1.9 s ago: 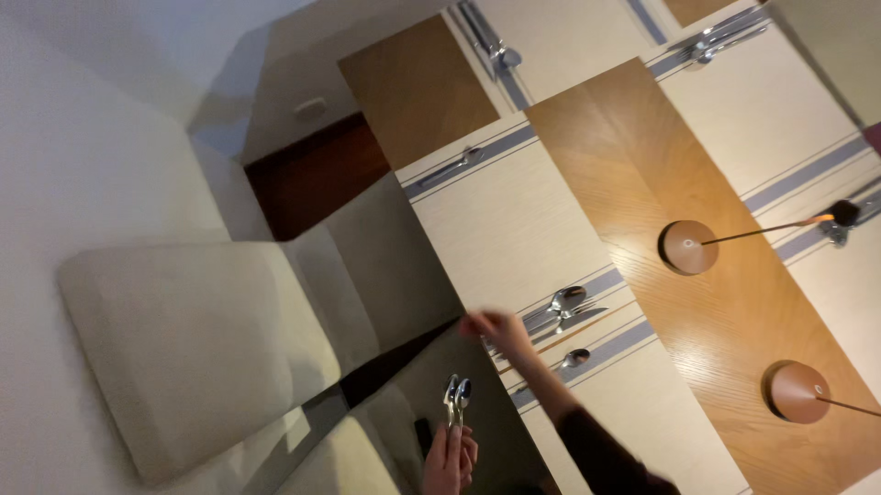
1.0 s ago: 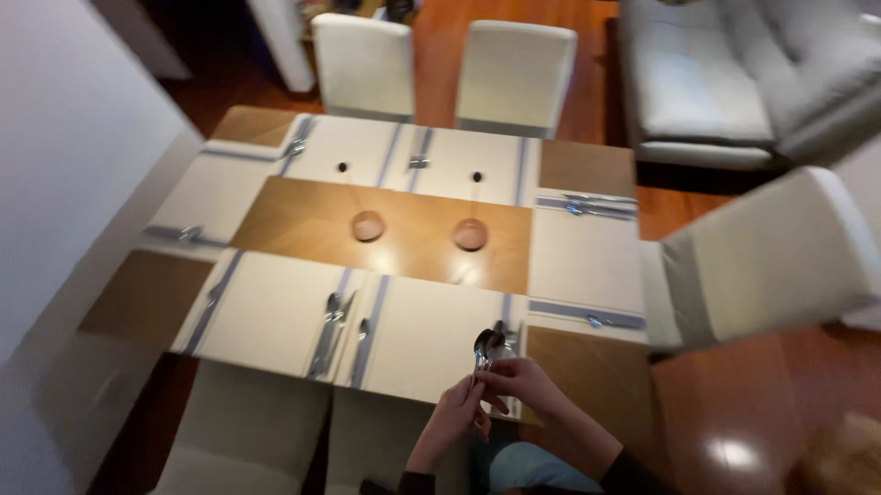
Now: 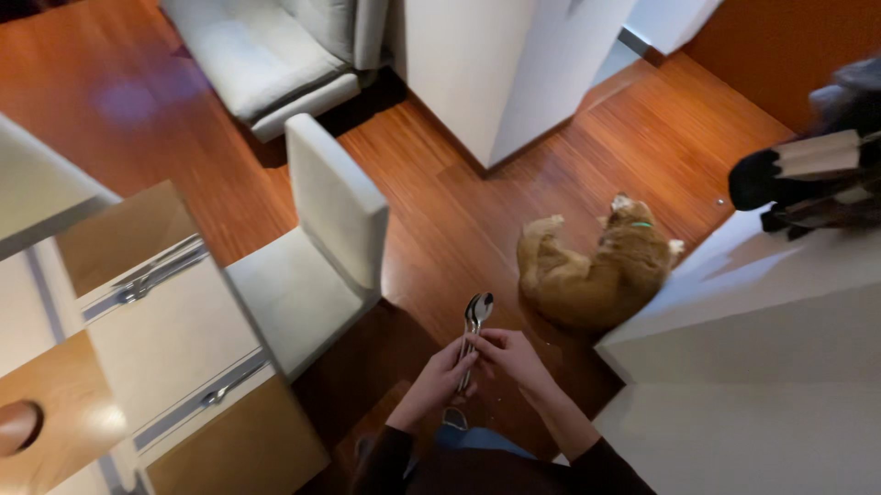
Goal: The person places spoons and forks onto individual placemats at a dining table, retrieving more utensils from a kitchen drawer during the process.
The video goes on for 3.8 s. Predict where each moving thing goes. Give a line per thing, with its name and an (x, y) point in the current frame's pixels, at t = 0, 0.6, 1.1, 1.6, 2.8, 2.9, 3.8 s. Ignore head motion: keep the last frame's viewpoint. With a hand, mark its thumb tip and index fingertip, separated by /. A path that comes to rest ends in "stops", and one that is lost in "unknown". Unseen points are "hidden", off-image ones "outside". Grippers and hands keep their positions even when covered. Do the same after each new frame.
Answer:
small metal spoon: (474, 327) (549, 186) (494, 81) outside outside outside outside
small metal spoon: (474, 327) (549, 186) (494, 81) outside outside outside outside
small metal spoon: (474, 327) (549, 186) (497, 81) outside outside outside outside
left hand: (477, 352)/(486, 345) (556, 202)/(554, 199) (496, 94)/(498, 103) (422, 9)/(428, 14) outside outside outside
right hand: (467, 337)/(470, 355) (542, 205)/(540, 209) (491, 87)/(490, 91) outside outside outside outside

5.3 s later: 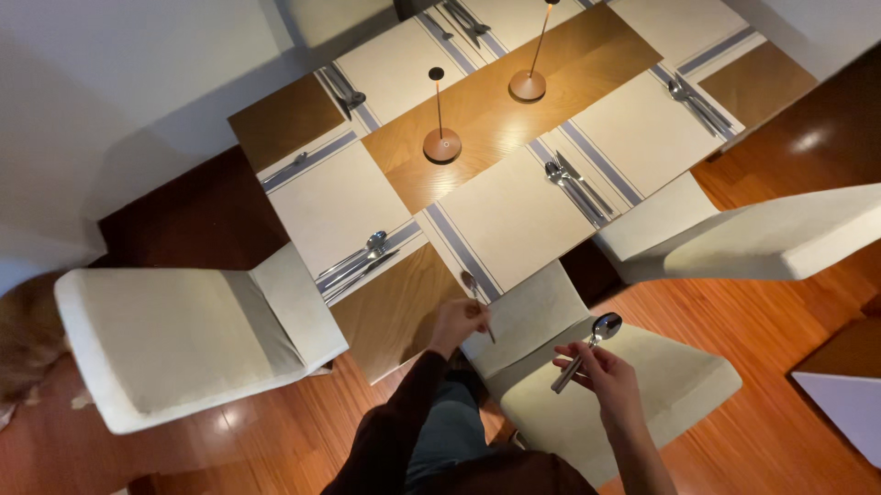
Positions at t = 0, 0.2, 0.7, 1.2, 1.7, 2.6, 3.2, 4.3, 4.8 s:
small metal spoon: (480, 308) (464, 273) (468, 263) stops
small metal spoon: (588, 349) (568, 330) (567, 319) (561, 315) (569, 332) (831, 494) outside (787, 209) (661, 165)
small metal spoon: (588, 349) (567, 328) (566, 315) (560, 311) (569, 328) outside outside outside outside
left hand: (493, 314)/(490, 315) (471, 282)/(471, 293) (469, 265)/(472, 280) (467, 263)/(473, 276) (474, 262)/(477, 282) outside outside (840, 227)/(818, 232) (688, 179)/(696, 184)
right hand: (578, 342)/(564, 349) (558, 321)/(546, 326) (556, 307)/(546, 315) (552, 304)/(540, 311) (560, 319)/(548, 327) outside/(794, 484) outside outside outside

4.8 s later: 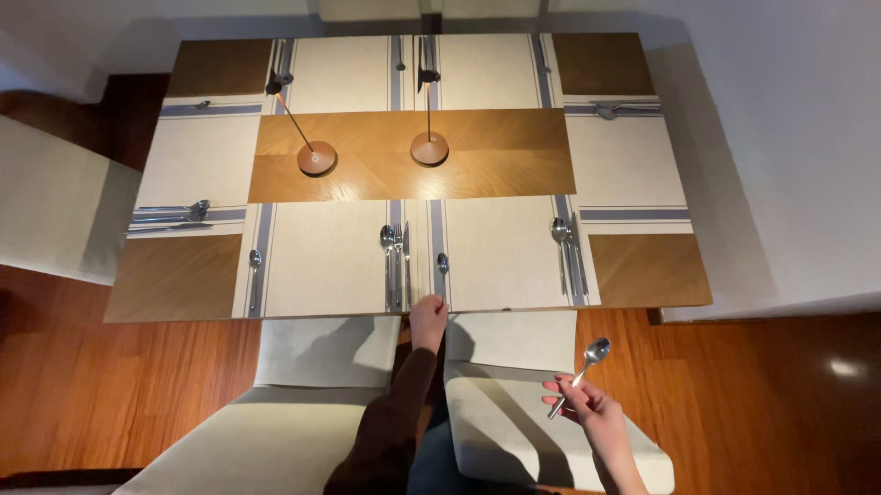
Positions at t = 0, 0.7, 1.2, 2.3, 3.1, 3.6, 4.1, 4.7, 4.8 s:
small metal spoon: (581, 374) (583, 358) (599, 370) (807, 425) (745, 250) (660, 213) (643, 219) (650, 212) (650, 212)
left hand: (445, 305)/(444, 313) (442, 281)/(440, 281) (460, 284)/(454, 281) (829, 408)/(824, 407) (750, 301)/(742, 294) (705, 280)/(695, 275) (713, 262)/(707, 259) (723, 356)/(715, 348) (743, 401)/(731, 391)
right hand: (564, 385)/(553, 380) (567, 353)/(558, 353) (587, 367)/(577, 367) outside/(859, 455) (799, 261)/(793, 253) (694, 207)/(690, 206) (675, 210)/(674, 206) (709, 262)/(710, 263) (723, 296)/(720, 295)

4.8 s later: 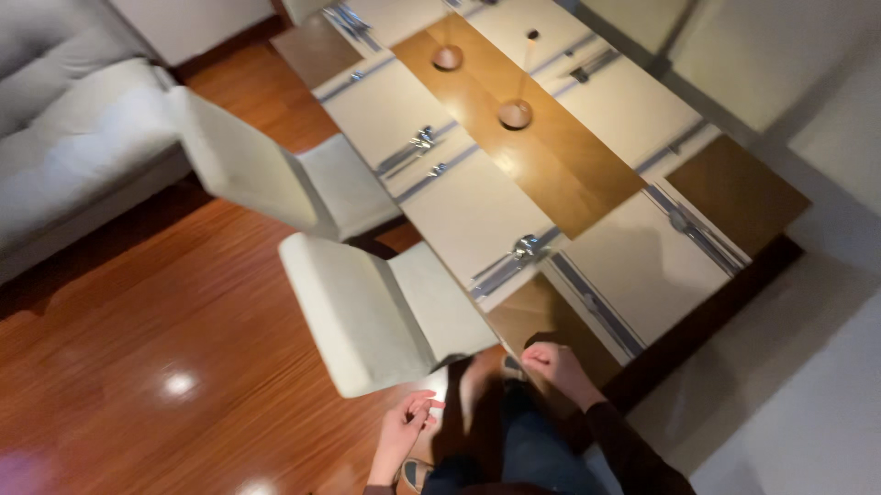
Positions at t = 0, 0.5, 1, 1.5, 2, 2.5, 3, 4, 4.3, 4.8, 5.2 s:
left hand: (428, 403)/(435, 396) outside/(258, 488) (110, 485)/(134, 465) (95, 345)/(106, 336) (60, 198)/(70, 195) (78, 36)/(88, 38) outside outside outside outside outside
right hand: (524, 363)/(524, 362) (303, 443)/(300, 450) (127, 383)/(128, 382) (44, 240)/(45, 241) (67, 111)/(72, 115) (104, 22)/(107, 27) outside outside outside outside outside

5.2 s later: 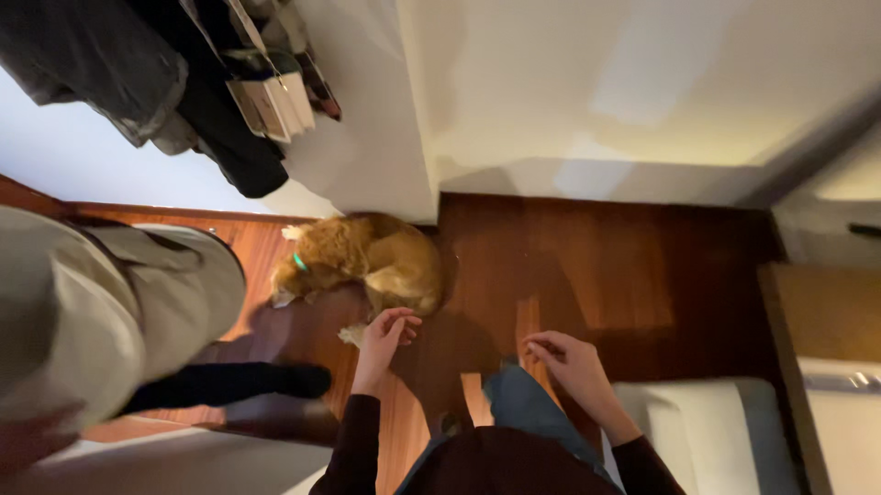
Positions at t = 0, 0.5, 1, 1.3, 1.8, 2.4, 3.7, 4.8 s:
left hand: (400, 317)/(412, 315) (382, 187)/(385, 180) (376, 152)/(378, 145) (353, 166)/(352, 159) (287, 227)/(282, 221) (107, 361)/(108, 353) outside unknown
right hand: (532, 347)/(524, 343) (514, 135)/(508, 133) (506, 83)/(502, 88) (467, 63)/(462, 71) (372, 117)/(369, 124) (186, 176)/(174, 168) outside outside

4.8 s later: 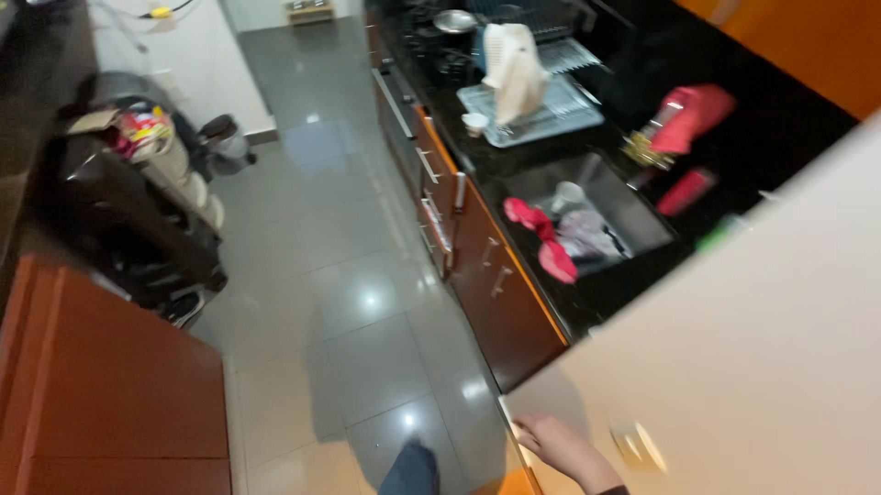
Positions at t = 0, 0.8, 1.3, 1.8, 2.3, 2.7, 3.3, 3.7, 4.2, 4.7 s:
wood-fronted cutlery drawer: (434, 161) (434, 161) (425, 155) (424, 161) (416, 148) (398, 148) (383, 161) (380, 172) stops
right hand: (516, 439)/(510, 428) (433, 220)/(429, 211) (423, 170)/(430, 162) (429, 174)/(428, 171) (410, 160)/(408, 160) (381, 166)/(381, 161) (360, 165)/(357, 168) (384, 172)/(384, 170) (435, 193)/(430, 194) (439, 196)/(433, 195)

